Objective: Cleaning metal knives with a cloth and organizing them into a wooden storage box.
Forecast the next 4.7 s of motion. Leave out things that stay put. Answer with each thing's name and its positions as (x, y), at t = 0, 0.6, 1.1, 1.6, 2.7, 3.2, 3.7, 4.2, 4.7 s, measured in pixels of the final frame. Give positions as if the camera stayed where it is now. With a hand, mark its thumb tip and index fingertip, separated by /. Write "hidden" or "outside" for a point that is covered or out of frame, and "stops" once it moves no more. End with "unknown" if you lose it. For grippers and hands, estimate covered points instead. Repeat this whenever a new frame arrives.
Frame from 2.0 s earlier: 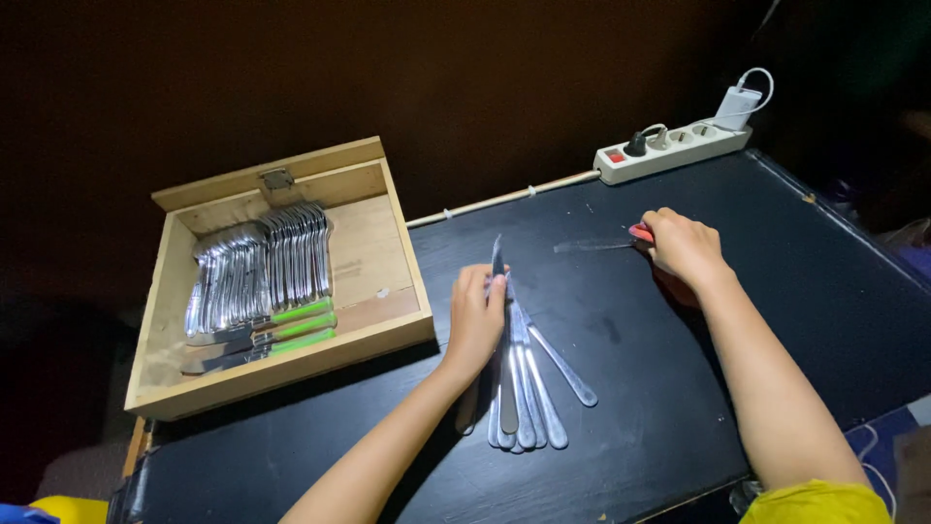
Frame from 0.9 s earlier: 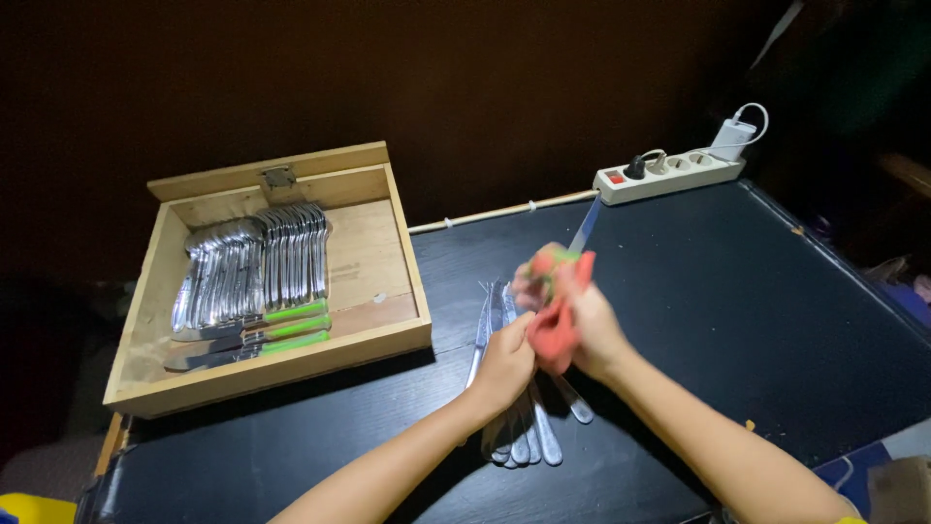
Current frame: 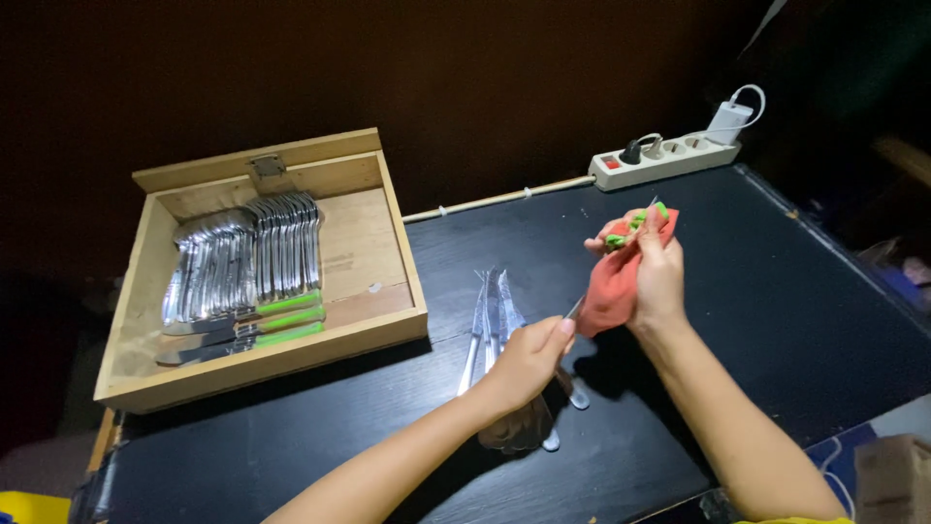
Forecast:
red cloth with green trim: (617, 277) (615, 294) (633, 282) (617, 282) (669, 251) (573, 307) (600, 379) (565, 330) (569, 342)
steel table knife: (596, 277) (607, 291) (603, 305) (588, 305) (599, 298) (595, 254) (512, 269) (487, 249) (477, 249)
left hand: (571, 324)/(566, 357) (576, 331)/(573, 365) (580, 334)/(575, 367) (568, 332)/(555, 347) (552, 329)/(551, 332) (553, 305)/(540, 322) (483, 228)/(506, 237) (463, 215)/(493, 220) (447, 211)/(478, 207)
right hand: (662, 212)/(632, 221) (664, 224)/(628, 249) (685, 216)/(648, 235) (671, 214)/(637, 231) (703, 208)/(685, 197) (580, 254)/(566, 260) (551, 297)/(575, 333) (533, 299)/(554, 327) (527, 299)/(558, 333)

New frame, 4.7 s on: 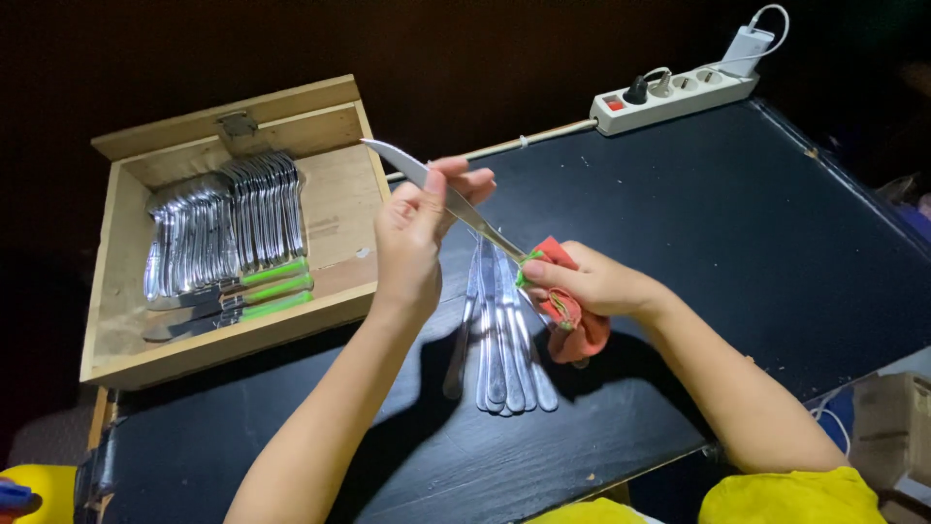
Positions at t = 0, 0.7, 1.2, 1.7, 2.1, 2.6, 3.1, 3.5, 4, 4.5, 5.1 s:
red cloth with green trim: (566, 306) (615, 180) (618, 182) (662, 214) stops
steel table knife: (464, 211) (292, 154) (306, 163) (381, 177) (394, 189) (391, 210) (399, 209) (393, 210) (400, 219) stops
steel table knife: hidden hidden hidden hidden hidden hidden hidden hidden (517, 314) (542, 287) (608, 191)
left hand: (428, 171)/(463, 165) (212, 112)/(234, 76) (238, 111)/(257, 110) (367, 147)/(374, 147) (398, 175)/(396, 176) (403, 208)/(390, 203) (401, 203)/(386, 194) (387, 195)/(374, 191) (479, 259)/(468, 261) (560, 298)/(538, 271) (548, 258)/(551, 243)
right hand: (521, 262)/(554, 297) (603, 213)/(614, 169) (622, 174)/(623, 149) (431, 235)/(416, 245) (448, 251)/(440, 271) (541, 239)/(539, 236) (551, 241)/(549, 240) (539, 251)/(540, 240) (501, 286)/(512, 250) (539, 246)/(543, 236) (592, 195)/(580, 179)

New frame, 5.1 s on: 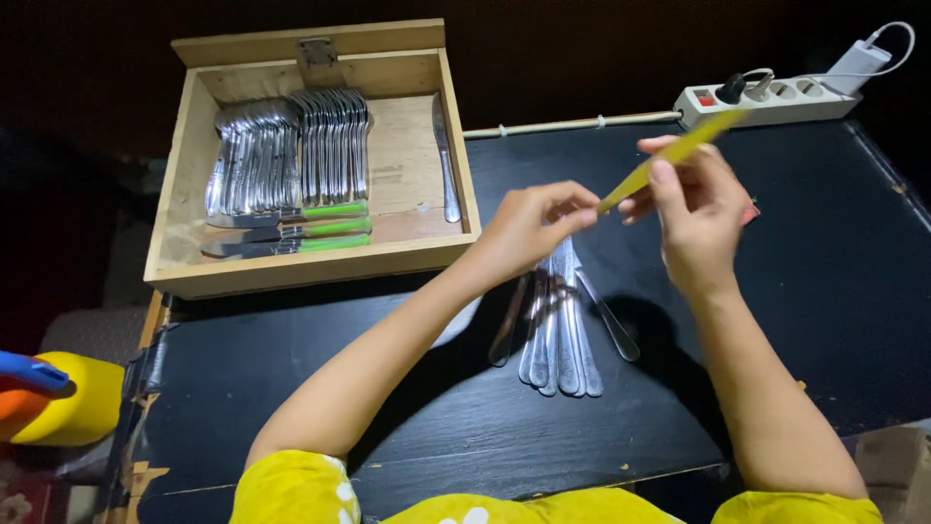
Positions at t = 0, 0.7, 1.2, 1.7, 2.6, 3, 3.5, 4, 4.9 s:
steel table knife: (673, 157) (428, 139) (420, 152) (429, 162) (438, 166) (455, 146) stops
steel table knife: hidden hidden hidden hidden (611, 264) (608, 237) (590, 215) (412, 138) (417, 153)
left hand: (594, 222)/(598, 208) (438, 128)/(434, 120) (434, 153)/(412, 140) (430, 150)/(416, 136) (423, 115)/(417, 108) (497, 117)/(509, 131) (577, 215)/(585, 214) (419, 139)/(405, 130) (427, 161)/(410, 145)
right hand: (655, 160)/(644, 144) (583, 206)/(572, 189) (582, 212)/(577, 209) (584, 227)/(583, 219) (632, 183)/(628, 184) (686, 142)/(674, 135) (658, 154)/(638, 137) (545, 259)/(568, 207) (555, 249)/(568, 208)

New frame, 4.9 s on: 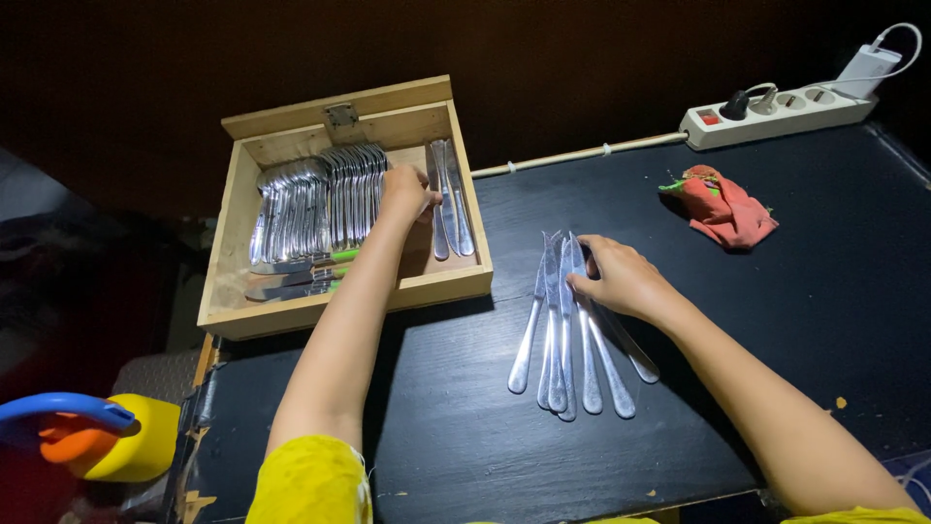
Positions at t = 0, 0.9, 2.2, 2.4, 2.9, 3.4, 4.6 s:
steel table knife: hidden (606, 263) (502, 208) (503, 195) (474, 179) (432, 195) (436, 201)
left hand: (447, 206)/(431, 192) (440, 194)/(432, 172) (511, 171)/(521, 151) (508, 170)/(521, 145) (468, 145)/(454, 108) (432, 160)/(425, 151) (433, 178)/(421, 167)
right hand: (574, 282)/(585, 241) (619, 212)/(620, 194) (550, 279)/(526, 282) (562, 260)/(521, 260) (551, 273)/(532, 225) (565, 284)/(555, 275) (599, 312)/(616, 296)

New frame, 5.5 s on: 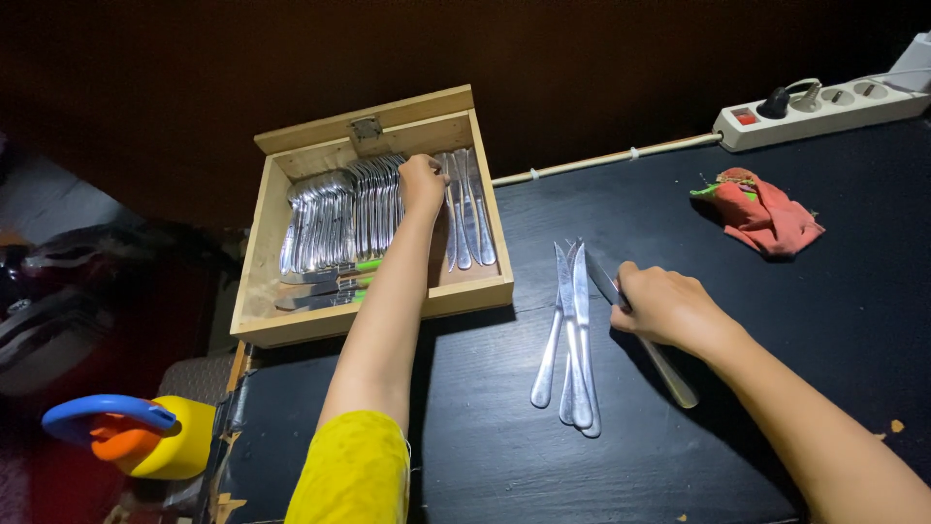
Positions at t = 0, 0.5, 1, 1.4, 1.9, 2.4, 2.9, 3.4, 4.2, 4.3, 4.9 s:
steel table knife: (637, 329) (640, 282) (635, 276) (658, 216) (643, 212) (514, 187) (487, 202) (564, 205) (433, 224) (433, 222) (434, 215)
left hand: (446, 177)/(437, 166) (473, 270)/(473, 191) (476, 277)/(468, 201) (476, 202)/(467, 162) (557, 275)/(569, 264) (447, 177)/(446, 157) (441, 155)/(437, 125) (501, 199)/(500, 201) (449, 226)/(424, 200) (445, 231)/(422, 206) (440, 214)/(425, 206)
right hand: (616, 312)/(634, 300) (636, 275)/(644, 258) (630, 272)/(639, 257) (653, 209)/(643, 205) (669, 194)/(667, 184) (657, 206)/(629, 189) (592, 248)/(574, 253) (646, 213)/(595, 222) (607, 237)/(578, 253) (605, 239)/(577, 257) (591, 255)/(574, 269)

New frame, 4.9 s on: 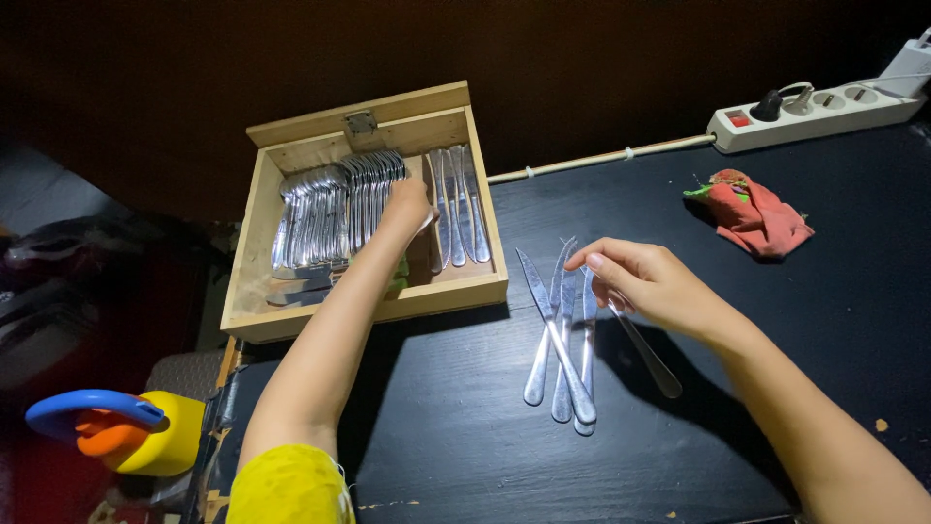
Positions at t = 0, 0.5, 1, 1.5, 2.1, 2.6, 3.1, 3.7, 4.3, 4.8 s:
steel table knife: (589, 339) (589, 339) (589, 339) (589, 339) (589, 339) (589, 339) (597, 352) (612, 270) (465, 198) (474, 207)
left hand: (438, 212)/(423, 203) (435, 207)/(423, 202) (436, 204)/(426, 196) (462, 209)/(445, 192) (627, 342)/(586, 269) (623, 352)/(589, 275) (627, 351)/(592, 272) (615, 269)/(616, 260) (463, 182)/(459, 175) (473, 195)/(462, 185)
right hand: (591, 256)/(573, 269) (617, 311)/(622, 298) (628, 333)/(646, 319) (626, 326)/(646, 325) (595, 271)/(603, 249) (613, 284)/(621, 269) (609, 264)/(613, 263) (687, 189)/(657, 188) (604, 248)/(592, 246) (565, 318)/(560, 302)

